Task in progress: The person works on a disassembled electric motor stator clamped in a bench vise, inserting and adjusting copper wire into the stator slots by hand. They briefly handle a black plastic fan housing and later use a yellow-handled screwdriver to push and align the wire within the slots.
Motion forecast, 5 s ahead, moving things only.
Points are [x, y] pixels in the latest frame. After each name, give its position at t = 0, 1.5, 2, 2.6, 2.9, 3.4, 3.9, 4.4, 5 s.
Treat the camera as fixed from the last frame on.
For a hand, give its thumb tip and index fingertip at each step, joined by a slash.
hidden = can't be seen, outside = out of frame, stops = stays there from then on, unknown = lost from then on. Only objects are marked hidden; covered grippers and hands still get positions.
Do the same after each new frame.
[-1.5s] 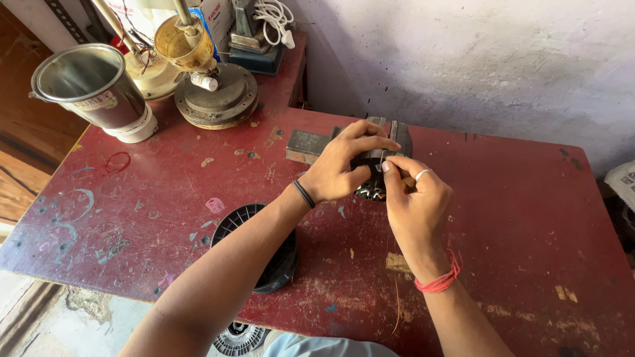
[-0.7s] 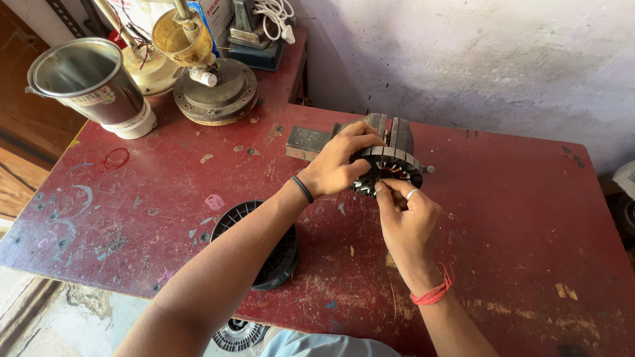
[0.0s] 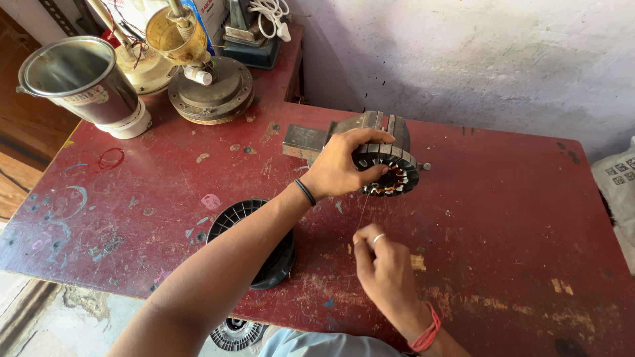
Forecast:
thin copper wire strand: [361, 218] [385, 199] [387, 202] [377, 174] [380, 196] [383, 206] [374, 214] [384, 175] [386, 170]
left hand: [383, 172]/[391, 140] [380, 170]/[381, 143] [364, 158]/[380, 139] [358, 156]/[362, 166] [373, 223]/[365, 215] [380, 202]/[366, 223] [376, 228]/[358, 245] [379, 170]/[378, 195] [381, 154]/[378, 184]
right hand: [359, 238]/[356, 242] [390, 170]/[410, 138] [412, 171]/[428, 169] [376, 180]/[377, 182] [388, 198]/[385, 198] [390, 203]/[385, 207] [389, 197]/[386, 176] [395, 169]/[393, 168] [389, 168]/[394, 144]

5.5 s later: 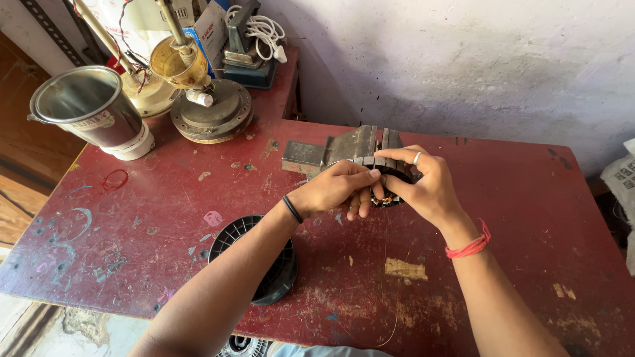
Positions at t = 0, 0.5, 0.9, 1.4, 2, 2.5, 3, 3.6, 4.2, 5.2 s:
thin copper wire strand: [380, 181] [377, 202] [373, 213] [370, 223] [378, 207] [379, 176] [379, 179] [380, 177] [379, 183] [374, 211]
left hand: [375, 171]/[376, 198] [377, 203]/[369, 225] [378, 220]/[365, 240] [376, 238]/[358, 257] [380, 218]/[374, 243] [376, 164]/[370, 192] [375, 170]/[371, 196] [375, 168]/[370, 193] [378, 179]/[370, 197] [375, 216]/[375, 229]
right hand: [384, 179]/[380, 156] [383, 185]/[376, 170] [379, 189]/[379, 165] [379, 183]/[381, 169] [379, 188]/[380, 182] [386, 177]/[394, 167] [383, 176]/[385, 155] [386, 176]/[387, 158] [385, 180]/[380, 163] [381, 183]/[382, 170]

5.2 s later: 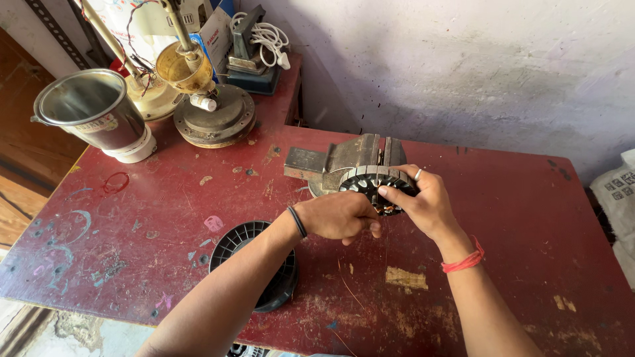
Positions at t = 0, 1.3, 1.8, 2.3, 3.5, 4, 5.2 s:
thin copper wire strand: [376, 218] [377, 206] [381, 184] [382, 183] [381, 199] [376, 219] [380, 208]
left hand: [377, 223]/[376, 236] [374, 210]/[372, 232] [375, 170]/[374, 201] [379, 172]/[375, 205] [384, 196]/[374, 224] [385, 223]/[371, 245] [383, 207]/[366, 220]
right hand: [383, 190]/[384, 178] [392, 195]/[390, 185] [391, 186]/[398, 172] [387, 184]/[393, 159] [381, 190]/[380, 172] stops

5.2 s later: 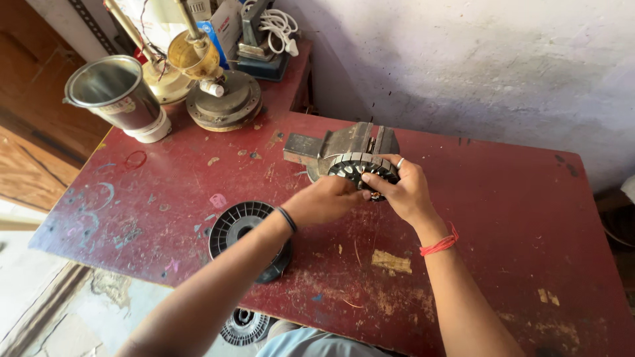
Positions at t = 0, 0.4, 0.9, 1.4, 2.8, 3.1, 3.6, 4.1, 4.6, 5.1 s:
thin copper wire strand: [365, 196] [354, 201] [347, 233] [348, 223] [349, 174] [354, 178] [360, 180] [358, 186] [358, 189] [359, 202]
left hand: [367, 196]/[352, 207] [352, 202]/[364, 209] [329, 269]/[338, 272] [334, 247]/[341, 262] [340, 167]/[349, 183] [349, 173]/[357, 190] [356, 180]/[364, 194] [355, 184]/[362, 199] [355, 189]/[363, 201] [358, 203]/[363, 217]
right hand: [366, 175]/[369, 163] [367, 178]/[371, 165] [357, 194]/[359, 169] [357, 193]/[359, 182] [363, 176]/[373, 155] [363, 175]/[371, 149] [362, 178]/[372, 151] [363, 178]/[373, 156] [363, 183]/[366, 163] [365, 190]/[369, 167]

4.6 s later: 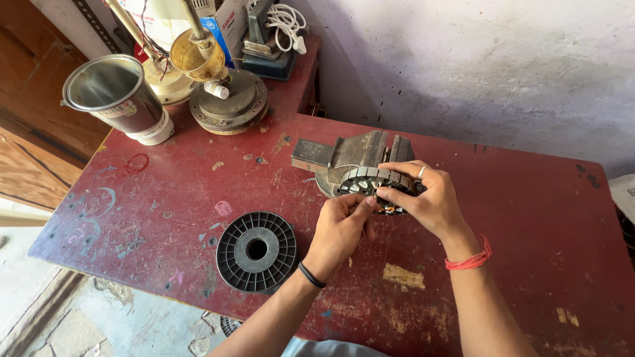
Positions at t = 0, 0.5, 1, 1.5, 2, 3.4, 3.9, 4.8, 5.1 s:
thin copper wire strand: [374, 198] [374, 211] [373, 213] [367, 220] [367, 222] [370, 235] [376, 242] [371, 234] [374, 252]
left hand: [372, 198]/[379, 211] [374, 213]/[378, 227] [374, 216]/[377, 232] [364, 225]/[372, 232] [359, 238]/[369, 236] [350, 288]/[364, 285] [349, 301]/[369, 309] [314, 278]/[318, 228] [292, 292]/[286, 202]
right hand: [380, 192]/[383, 169] [382, 200]/[386, 174] [384, 193]/[390, 176] [385, 196]/[389, 178] [386, 197]/[389, 178] [381, 196]/[388, 170] [379, 202]/[385, 193] [364, 263]/[367, 257] [375, 279]/[377, 276]

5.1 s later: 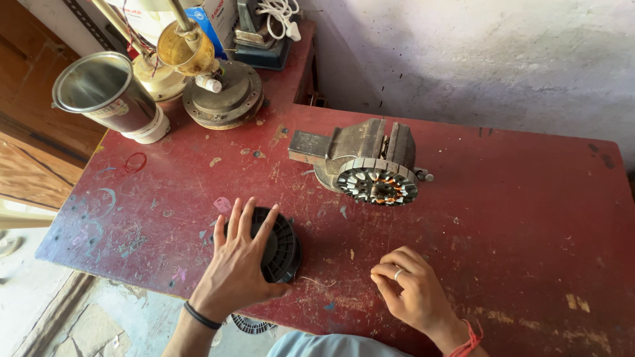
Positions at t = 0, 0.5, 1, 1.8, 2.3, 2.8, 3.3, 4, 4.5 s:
black plastic spool of copper wire: [259, 247] [271, 219] [261, 220] [243, 229] [220, 220] [208, 234] [220, 231] [250, 261] [250, 261]
thin copper wire strand: [371, 248] hidden hidden [378, 257] [384, 255] [476, 202] [436, 208] [378, 217] [387, 220]
left hand: [287, 292]/[277, 201] [268, 240]/[233, 173] [194, 225]/[234, 199] [215, 243]/[216, 183] [189, 224]/[186, 188] [192, 249]/[172, 195] [223, 230]/[171, 199] [319, 247]/[274, 174] [379, 191]/[387, 157]
right hand: [373, 276]/[375, 273] [413, 277]/[397, 264] [322, 294]/[350, 207] [395, 281]/[394, 291] [551, 259]/[531, 282] [596, 242]/[600, 287] [459, 281]/[476, 292] [366, 218]/[388, 203] [390, 233]/[381, 232]

